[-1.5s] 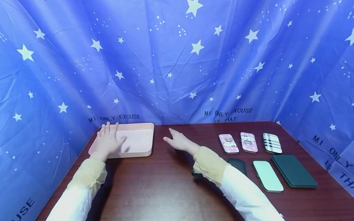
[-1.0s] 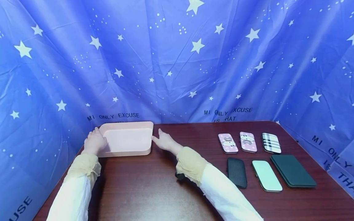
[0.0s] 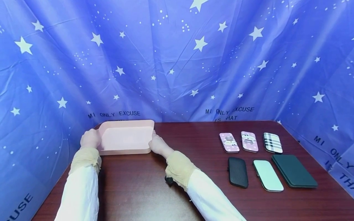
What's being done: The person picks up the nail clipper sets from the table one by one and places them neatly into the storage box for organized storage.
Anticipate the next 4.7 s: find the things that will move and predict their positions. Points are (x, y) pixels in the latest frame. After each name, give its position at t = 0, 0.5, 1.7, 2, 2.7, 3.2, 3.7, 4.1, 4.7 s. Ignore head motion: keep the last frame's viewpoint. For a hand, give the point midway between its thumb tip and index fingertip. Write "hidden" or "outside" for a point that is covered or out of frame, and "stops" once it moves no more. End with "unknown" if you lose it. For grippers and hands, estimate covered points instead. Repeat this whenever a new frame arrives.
pink plastic storage tray: (124, 138) (125, 138) (133, 141) (135, 141) (145, 144) (152, 146) (158, 149) (163, 151) (171, 155)
left hand: (100, 133) (101, 135) (108, 137) (110, 139) (120, 142) (126, 145) (131, 149) (133, 154) (140, 158)
right hand: (157, 136) (159, 138) (166, 141) (170, 142) (180, 145) (187, 147) (194, 148) (200, 150) (209, 154)

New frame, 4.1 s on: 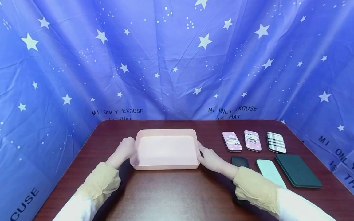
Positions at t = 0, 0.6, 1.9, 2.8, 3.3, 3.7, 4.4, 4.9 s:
pink plastic storage tray: (166, 149) (174, 153) (189, 160) stops
left hand: (137, 152) (143, 155) (163, 152) (161, 143) stops
right hand: (203, 148) (212, 152) (229, 161) (232, 164) (245, 156) (249, 171) (247, 170) (247, 165)

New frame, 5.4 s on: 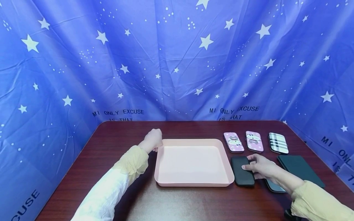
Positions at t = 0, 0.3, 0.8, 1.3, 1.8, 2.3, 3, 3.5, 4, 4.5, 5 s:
black nail clipper case: (243, 171) (245, 171) (246, 162) (230, 153) (207, 152) (191, 152) (175, 154) (172, 157) (168, 159) stops
right hand: (250, 163) (253, 162) (253, 154) (236, 146) (214, 145) (197, 144) (180, 149) (176, 151) (173, 154) (173, 154) (174, 157)

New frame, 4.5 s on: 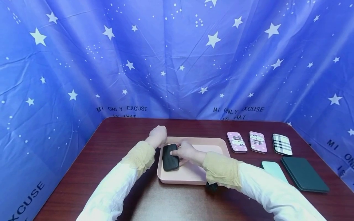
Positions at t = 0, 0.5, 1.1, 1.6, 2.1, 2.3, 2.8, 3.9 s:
right hand: (176, 152) (177, 155) (178, 154) (180, 155) (191, 145) (200, 140) (221, 133) (278, 140)

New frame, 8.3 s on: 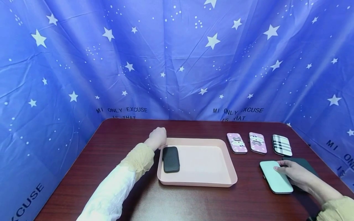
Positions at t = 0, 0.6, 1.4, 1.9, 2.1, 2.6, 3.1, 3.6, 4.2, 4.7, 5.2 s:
mint green nail clipper case: (276, 177) (271, 175) (262, 163) (255, 156) (252, 156) (241, 147) (228, 147) (218, 147) (200, 145) (193, 149) (192, 154)
right hand: (281, 166) (277, 165) (266, 153) (261, 146) (258, 145) (247, 136) (233, 137) (222, 138) (205, 137) (199, 141) (197, 147)

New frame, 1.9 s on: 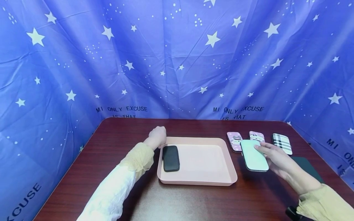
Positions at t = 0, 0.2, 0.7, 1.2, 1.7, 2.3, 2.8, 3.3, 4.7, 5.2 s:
mint green nail clipper case: (254, 155) (252, 154) (241, 146) (228, 146) (218, 146) (200, 144) (193, 148) (192, 153) (192, 158) (192, 158)
right hand: (261, 145) (258, 144) (247, 135) (233, 136) (222, 137) (205, 136) (199, 140) (197, 145) (198, 152) (197, 151)

